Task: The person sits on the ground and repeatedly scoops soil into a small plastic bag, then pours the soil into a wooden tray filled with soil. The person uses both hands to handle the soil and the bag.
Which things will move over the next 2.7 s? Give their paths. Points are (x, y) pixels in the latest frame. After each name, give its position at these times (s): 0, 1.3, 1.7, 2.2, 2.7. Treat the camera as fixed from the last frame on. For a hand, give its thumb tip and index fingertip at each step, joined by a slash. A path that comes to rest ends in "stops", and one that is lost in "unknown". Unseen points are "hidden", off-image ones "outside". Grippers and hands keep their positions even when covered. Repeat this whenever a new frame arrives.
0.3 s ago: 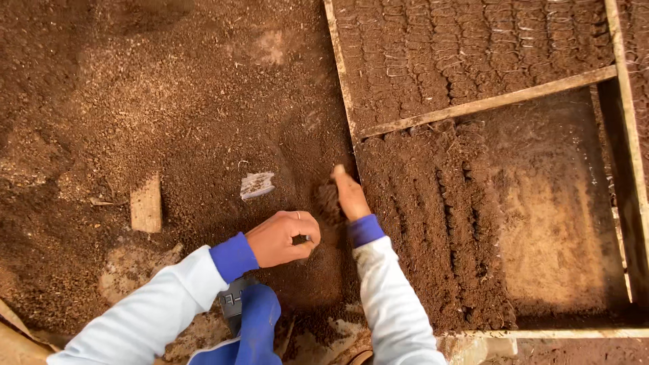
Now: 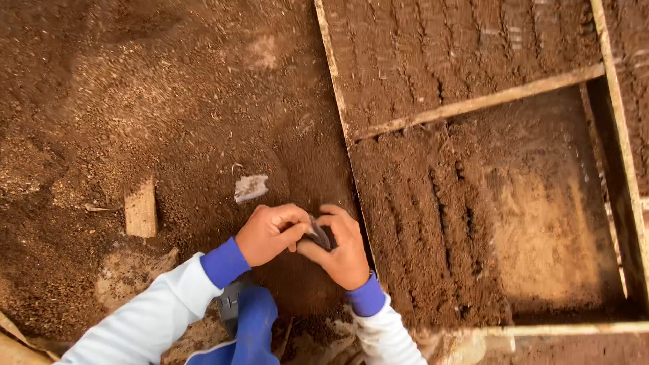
small clear plastic bag: (317, 235) (311, 230) (321, 231) (317, 226) (316, 220)
left hand: (303, 226)/(312, 224) (312, 235)/(310, 238) (321, 222)/(323, 227) (319, 234)/(319, 231) (313, 237)/(312, 232)
right hand: (299, 243)/(314, 226) (347, 158)/(323, 161) (321, 154)/(299, 174) (313, 163)/(317, 170) (330, 185)/(324, 169)

